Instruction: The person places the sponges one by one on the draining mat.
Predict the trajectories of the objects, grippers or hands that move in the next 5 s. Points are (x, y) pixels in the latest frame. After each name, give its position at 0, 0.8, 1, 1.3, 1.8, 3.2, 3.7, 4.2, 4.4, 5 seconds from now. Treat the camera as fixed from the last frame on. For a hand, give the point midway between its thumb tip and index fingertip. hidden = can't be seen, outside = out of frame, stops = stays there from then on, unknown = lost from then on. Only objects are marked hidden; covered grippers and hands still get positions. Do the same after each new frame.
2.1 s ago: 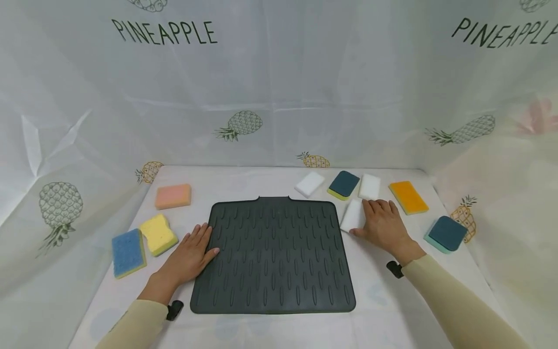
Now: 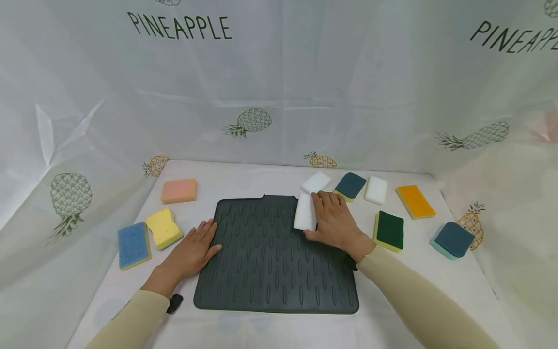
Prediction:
white sponge: (305, 212) (250, 215) (242, 215) (235, 216) stops
right hand: (311, 214) (253, 216) (245, 216) (237, 217) (233, 216) (265, 210) (345, 220) (399, 232) (398, 234) (404, 231)

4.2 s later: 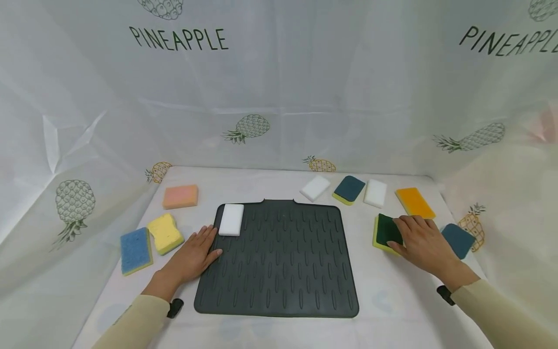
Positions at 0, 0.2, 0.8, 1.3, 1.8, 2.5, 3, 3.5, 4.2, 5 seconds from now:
dark green and yellow sponge: (389, 234) (389, 234) (389, 234) (389, 234) (381, 228) (342, 219) (320, 215) (285, 216) (257, 219) (252, 218)
right hand: (398, 234) (397, 236) (403, 233) (402, 240) (390, 233) (351, 222) (327, 217) (289, 216) (261, 219) (257, 219)

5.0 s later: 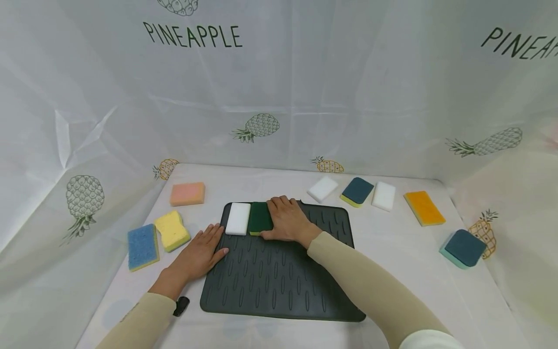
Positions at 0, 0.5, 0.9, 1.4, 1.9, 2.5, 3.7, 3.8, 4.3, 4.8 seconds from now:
right hand: (264, 219) (263, 219) (263, 218) (266, 216) (286, 212) (343, 212) (476, 250) (477, 250) (480, 257) (474, 256)

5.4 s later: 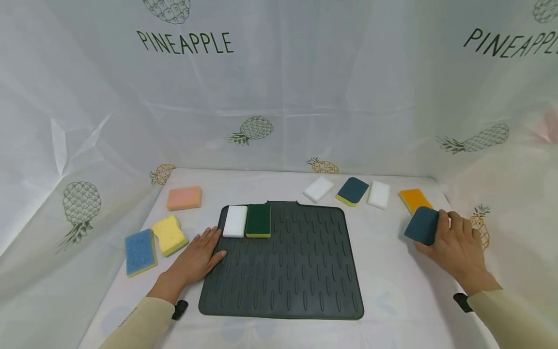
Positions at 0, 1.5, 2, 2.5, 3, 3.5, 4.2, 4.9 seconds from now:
dark blue and teal sponge: (423, 226) (303, 214) (289, 218) (284, 219) stops
right hand: (434, 230) (309, 215) (293, 218) (287, 220) (286, 220) (286, 220) (297, 196) (324, 185)

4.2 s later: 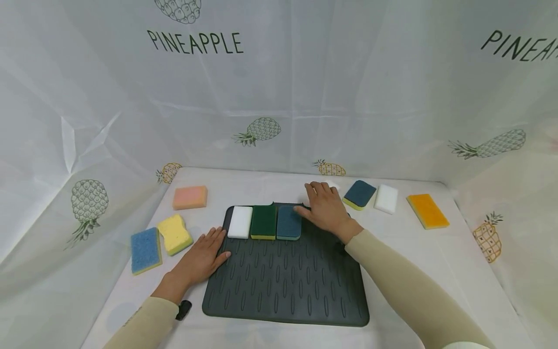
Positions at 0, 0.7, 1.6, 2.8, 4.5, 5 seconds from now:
white sponge: (330, 186) (322, 192) (320, 188) (315, 194) (314, 222) (313, 223)
right hand: (303, 199) (331, 188) (328, 191) (323, 196) (318, 225) (317, 225)

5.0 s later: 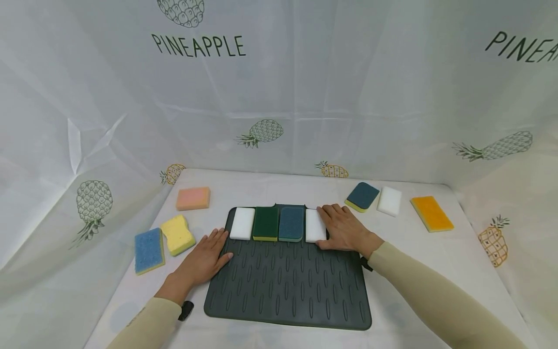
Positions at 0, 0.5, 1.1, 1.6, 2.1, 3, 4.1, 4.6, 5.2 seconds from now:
dark blue and yellow sponge: (362, 197) (362, 197) (362, 197) (358, 197) (358, 195) (357, 197) (343, 223) stops
right hand: (319, 227) (324, 218) (362, 192) (368, 197) (370, 197) (367, 198) (348, 224) (344, 226) (343, 225)

